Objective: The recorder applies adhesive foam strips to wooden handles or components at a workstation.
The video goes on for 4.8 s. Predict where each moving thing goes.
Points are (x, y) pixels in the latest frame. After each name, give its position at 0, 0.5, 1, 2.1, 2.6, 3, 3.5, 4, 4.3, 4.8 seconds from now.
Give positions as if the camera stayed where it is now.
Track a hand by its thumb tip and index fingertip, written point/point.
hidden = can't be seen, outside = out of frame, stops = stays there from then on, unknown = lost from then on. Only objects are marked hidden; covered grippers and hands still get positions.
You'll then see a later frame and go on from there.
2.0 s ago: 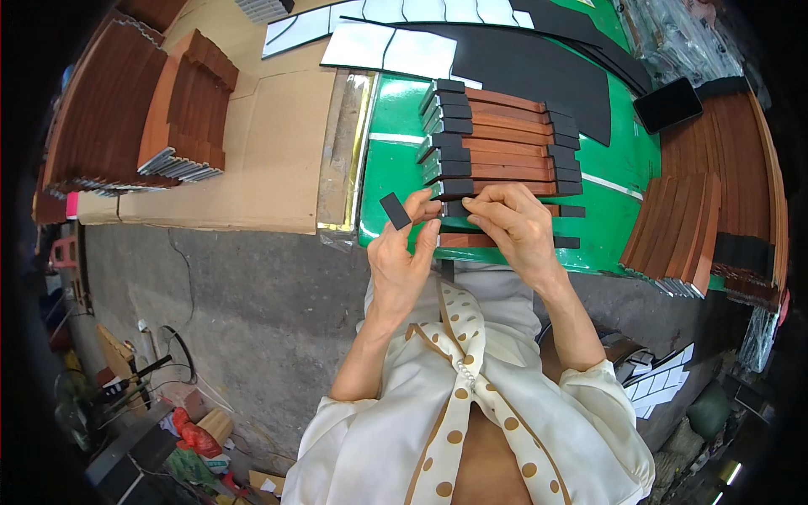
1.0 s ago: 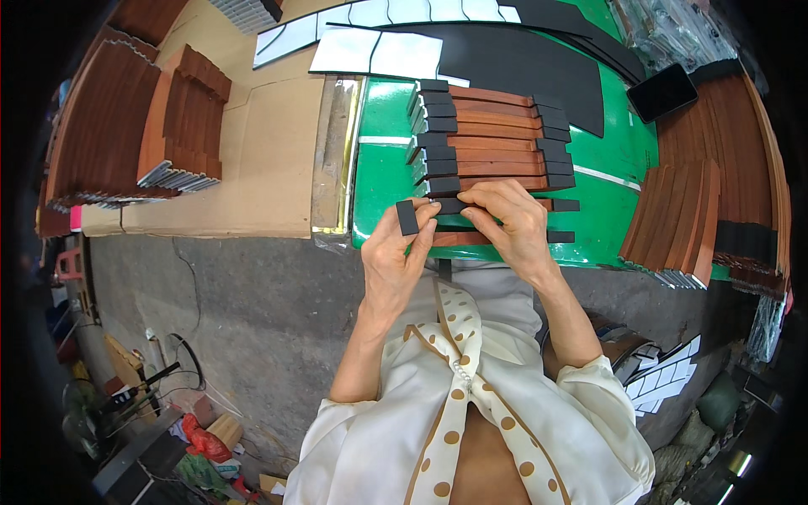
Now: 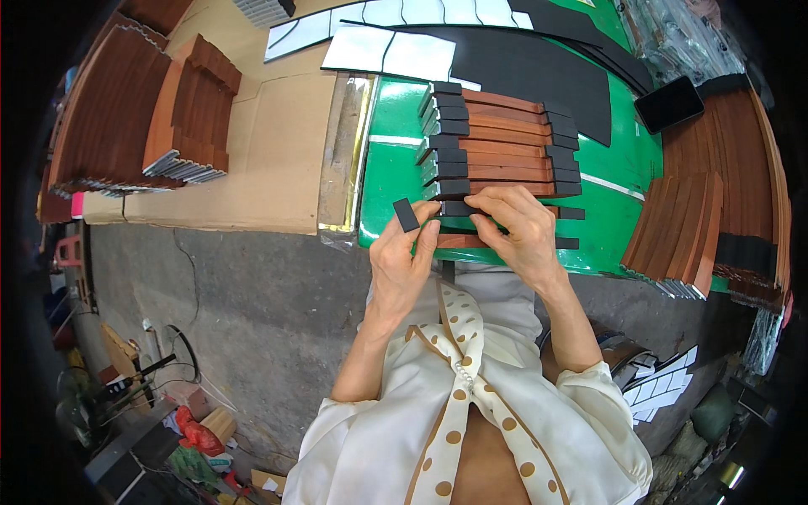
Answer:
black foam pad: (405, 215) (412, 215) (414, 214) (413, 213) (429, 225) (433, 235) (459, 255) (455, 239) (449, 237) (448, 235)
left hand: (437, 223)/(432, 204) (437, 221)/(438, 204) (438, 221)/(439, 204) (437, 221)/(439, 202) (450, 233)/(450, 209) (425, 238)/(438, 208) (410, 249)/(421, 221) (432, 248)/(421, 222) stops
right hand: (478, 218)/(473, 201) (485, 217)/(483, 198) (484, 217)/(479, 202) (482, 216)/(479, 197) (487, 224)/(474, 208) (443, 257)/(457, 223) (471, 270)/(467, 244) (469, 250)/(468, 232) (465, 246)/(464, 230) (464, 245)/(463, 229)

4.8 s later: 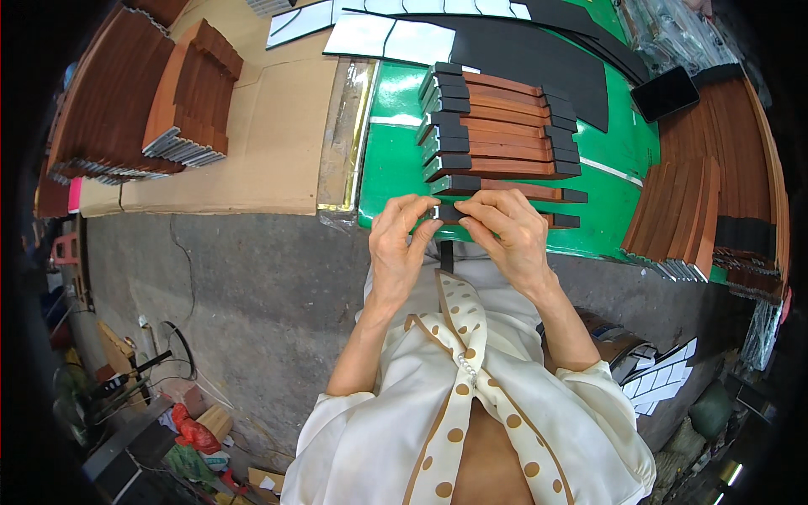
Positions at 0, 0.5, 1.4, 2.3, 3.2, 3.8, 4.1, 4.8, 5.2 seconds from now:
black foam pad: (449, 213) (450, 215) (449, 210) (446, 195) (446, 196) (450, 195) (450, 196) (449, 202) (447, 205)
bundle of padded wooden pieces: (508, 153) (508, 153) (508, 153) (507, 168) (503, 176) (504, 177) (505, 176) (504, 183) (503, 184)
right hand: (466, 223)/(464, 206) (466, 223)/(465, 208) (483, 224)/(480, 207) (559, 220)/(582, 189) (552, 210)/(569, 171) (555, 211)/(573, 168) (552, 214)/(575, 160) (550, 223)/(568, 167) (548, 224)/(568, 164)

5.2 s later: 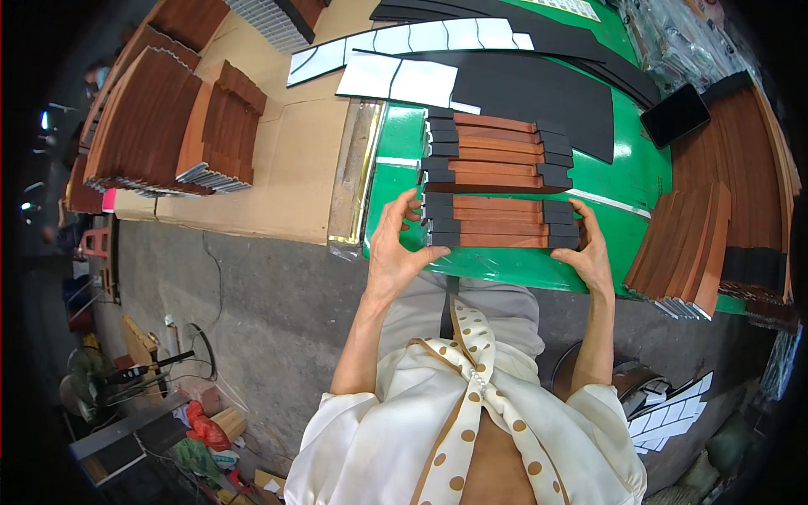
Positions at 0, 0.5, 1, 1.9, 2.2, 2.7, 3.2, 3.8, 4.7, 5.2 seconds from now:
black foam pad: (446, 240) (444, 240) (437, 256) hidden hidden hidden hidden hidden hidden hidden
black foam pad: (446, 227) (444, 227) (434, 244) hidden hidden hidden hidden hidden hidden hidden
bundle of padded wooden pieces: (500, 221) (500, 216) (493, 231) (502, 264) (502, 268) (497, 243) (498, 232) (496, 223) (504, 242) (501, 246)
left hand: (445, 255)/(414, 189) (444, 259)/(420, 188) (434, 278)/(415, 194) (448, 308)/(475, 336) (439, 328)/(466, 343) (414, 286)/(378, 206) (434, 264)/(426, 187) (448, 268)/(413, 175) (454, 274)/(440, 203) (454, 289)/(416, 213)
right hand: (546, 260)/(571, 198) (546, 261)/(573, 192) (546, 268)/(567, 200) (601, 243)/(579, 204) (579, 271)/(552, 220) (580, 252)/(568, 218) (545, 273)/(568, 201) (572, 225)/(567, 189) (586, 229)/(579, 209) (592, 211)/(577, 187)

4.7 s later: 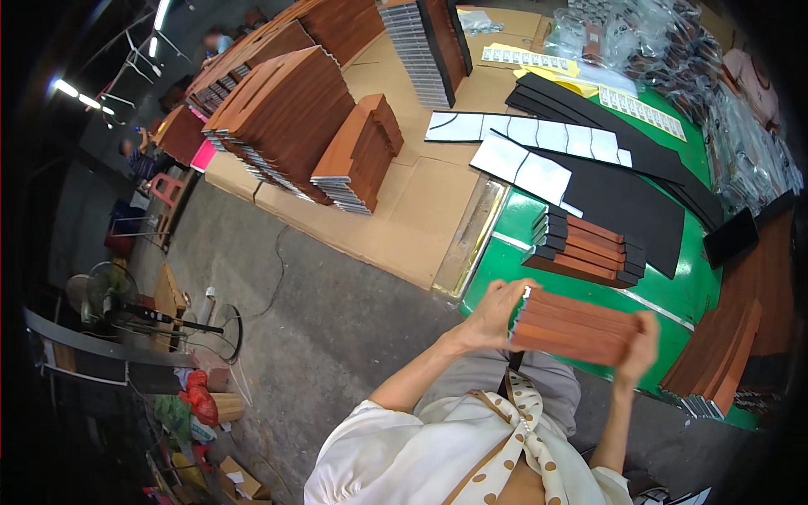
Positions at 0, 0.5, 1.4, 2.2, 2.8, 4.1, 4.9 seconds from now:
bundle of padded wooden pieces: (574, 328) (573, 332) (473, 298) (437, 320) (497, 153) (472, 82) (473, 80)
left hand: (527, 346)/(535, 284) (524, 359)/(511, 288) (421, 363)/(454, 326) (389, 334)/(396, 262) (442, 178)/(446, 156) (479, 171)/(483, 154) (483, 172)/(486, 155)
right hand: (638, 330)/(637, 313) (648, 313)/(641, 293) (574, 267)/(517, 243) (499, 368)/(496, 308) (552, 196)/(528, 191) (477, 81)/(487, 95) (481, 73)/(495, 81)

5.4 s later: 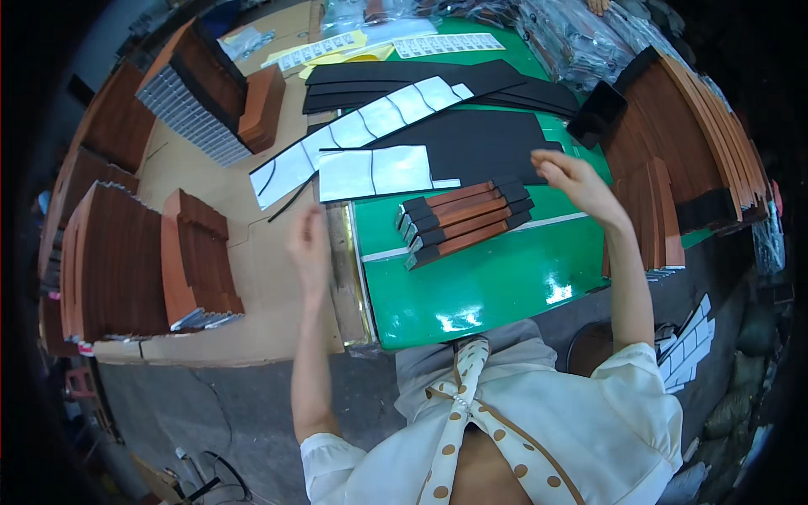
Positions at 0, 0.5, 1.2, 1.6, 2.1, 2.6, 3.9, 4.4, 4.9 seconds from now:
bundle of padded wooden pieces: (465, 220) (456, 211) (460, 219) (500, 241) (483, 236) (499, 241) (473, 261) (476, 269) (471, 262)
left hand: (324, 220)/(318, 204) (445, 263)/(368, 197) (433, 266)/(391, 209) (490, 295)/(502, 287) (426, 276)/(426, 234) (462, 305)/(416, 229) (438, 305)/(402, 248) (438, 312)/(410, 257) (440, 305)/(401, 246)
right hand: (537, 168)/(529, 154) (546, 181)/(510, 165) (542, 184)/(507, 169) (555, 202)/(518, 195) (555, 234)/(523, 217) (565, 256)/(557, 194) (525, 278)/(529, 212) (531, 288)/(539, 223) (524, 282)/(507, 225)

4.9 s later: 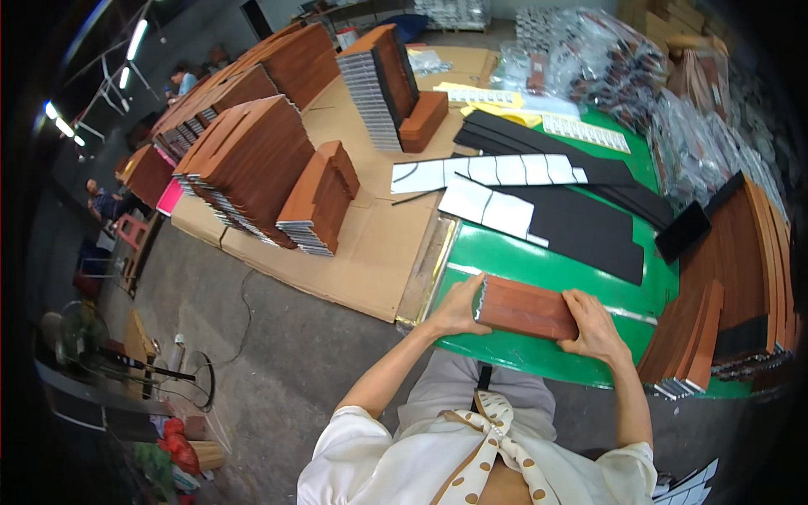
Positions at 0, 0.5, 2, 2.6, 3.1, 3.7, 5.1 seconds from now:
bundle of padded wooden pieces: (526, 309) (469, 255) (412, 100) stops
stack of bare notched wooden pieces: (318, 198) (318, 198) (318, 198) (318, 198) (318, 198) (314, 208) (325, 255)
left hand: (485, 333)/(480, 273) (419, 227)/(422, 207) (409, 239)/(407, 224) (407, 233)/(405, 220) (339, 262)/(298, 259) (338, 258)/(289, 245) (327, 285)/(315, 257)
right hand: (561, 348)/(567, 292) (510, 290)/(496, 277) (417, 93)/(434, 108) (415, 159)/(417, 161) (459, 298)/(453, 295) (457, 325)/(449, 320) (355, 311)/(338, 312)

